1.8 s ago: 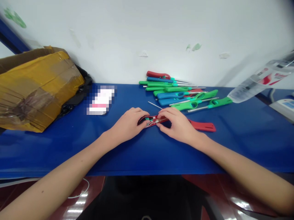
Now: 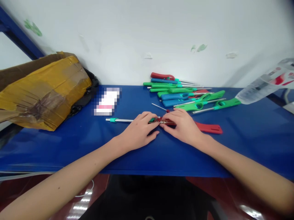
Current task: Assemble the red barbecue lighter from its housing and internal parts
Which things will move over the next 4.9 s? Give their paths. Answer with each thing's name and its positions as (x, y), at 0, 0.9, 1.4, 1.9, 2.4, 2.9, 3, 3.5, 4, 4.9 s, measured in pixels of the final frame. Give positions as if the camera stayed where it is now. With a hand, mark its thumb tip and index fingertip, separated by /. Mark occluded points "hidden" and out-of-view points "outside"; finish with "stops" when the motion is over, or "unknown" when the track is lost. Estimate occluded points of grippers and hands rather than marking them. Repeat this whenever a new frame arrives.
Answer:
left hand: (158, 131)/(162, 126) (159, 134)/(162, 127) (155, 128)/(159, 125) (156, 130)/(159, 126) (152, 128)/(150, 119) (151, 129)/(148, 121) (151, 129)/(148, 121) (151, 128)/(150, 120) (150, 127)/(151, 119) (145, 128)/(145, 121)
right hand: (162, 124)/(162, 122) (162, 126)/(159, 123) (163, 126)/(160, 122) (163, 126)/(159, 123) (168, 128)/(163, 117) (173, 128)/(166, 116) (174, 127)/(167, 117) (173, 126)/(171, 120) (172, 125)/(169, 124) (172, 127)/(168, 122)

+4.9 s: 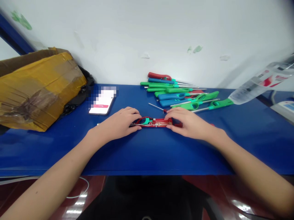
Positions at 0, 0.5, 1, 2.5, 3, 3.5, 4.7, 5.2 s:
open red barbecue lighter with metal nozzle: (153, 123) (163, 127) (156, 132) (155, 131) (155, 130) (153, 129) (154, 131) (160, 133)
left hand: (142, 127)/(143, 120) (147, 120)/(148, 114) (149, 123)/(150, 116) unknown
right hand: (169, 126)/(165, 122) (169, 133)/(165, 124) (164, 136)/(156, 125) (162, 126)/(156, 121) (163, 122)/(156, 118) (161, 124)/(156, 119) (155, 131)/(154, 121) (163, 131)/(154, 124)

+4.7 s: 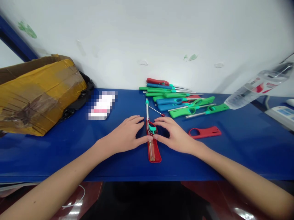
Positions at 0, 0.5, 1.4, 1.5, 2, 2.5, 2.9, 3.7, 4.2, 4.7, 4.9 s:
open red barbecue lighter with metal nozzle: (152, 136) (158, 137) (163, 132) (164, 132) (162, 132) stops
left hand: (151, 138)/(146, 125) (136, 118)/(139, 111) (133, 116)/(135, 115) (133, 114)/(137, 116) (133, 110)/(140, 111) (135, 113)/(143, 112) (137, 117)/(143, 117) (146, 126)/(143, 122) (142, 122)/(147, 122) (143, 130)/(148, 125) (146, 130)/(151, 129)
right hand: (153, 136)/(152, 125) (161, 136)/(152, 129) (168, 129)/(156, 122) (168, 129)/(155, 123) (166, 128)/(157, 123) (166, 128)/(157, 124) (165, 128)/(157, 123) (163, 127)/(158, 123) (164, 127)/(158, 123) (163, 131)/(156, 127) (162, 131)/(156, 127)

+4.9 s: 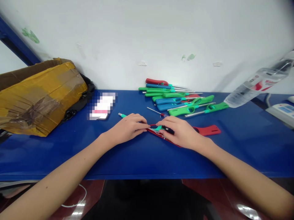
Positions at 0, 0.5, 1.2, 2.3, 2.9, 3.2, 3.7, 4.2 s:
left hand: (146, 129)/(150, 128) (144, 124)/(149, 124) (145, 126)/(151, 125) (150, 132)/(155, 128) (150, 131)/(154, 127) (150, 131)/(153, 126) (150, 131)/(153, 123) (154, 138)/(154, 128)
right hand: (162, 130)/(155, 126) (160, 132)/(155, 125) (163, 134)/(154, 127) (163, 134)/(154, 127) (163, 135)/(154, 128) (163, 136)/(156, 129) (158, 133)/(152, 127) (162, 128)/(156, 125)

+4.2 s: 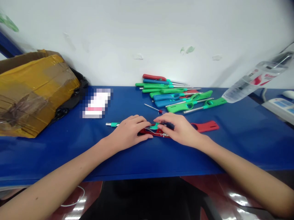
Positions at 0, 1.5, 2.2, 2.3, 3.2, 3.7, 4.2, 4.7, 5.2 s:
left hand: (152, 136)/(151, 126) (140, 131)/(140, 129) (143, 132)/(145, 134) (143, 132)/(144, 134) (144, 131)/(147, 134) (145, 132)/(148, 135) (145, 132)/(148, 135) (146, 132)/(149, 135) (149, 130)/(151, 130)
right hand: (160, 126)/(154, 122) (157, 127)/(153, 125) (158, 126)/(152, 124) (158, 126)/(152, 124) (157, 128)/(153, 125) (158, 129)/(153, 128) (157, 130)/(153, 131) (159, 129)/(154, 131) (155, 127)/(151, 120)

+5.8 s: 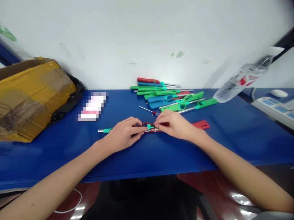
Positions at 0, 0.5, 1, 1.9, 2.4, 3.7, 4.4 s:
right hand: (157, 126)/(154, 129) (158, 133)/(154, 130) (156, 133)/(149, 121) (157, 132)/(154, 130) (156, 135)/(151, 131) (157, 135)/(151, 131) (157, 133)/(154, 131)

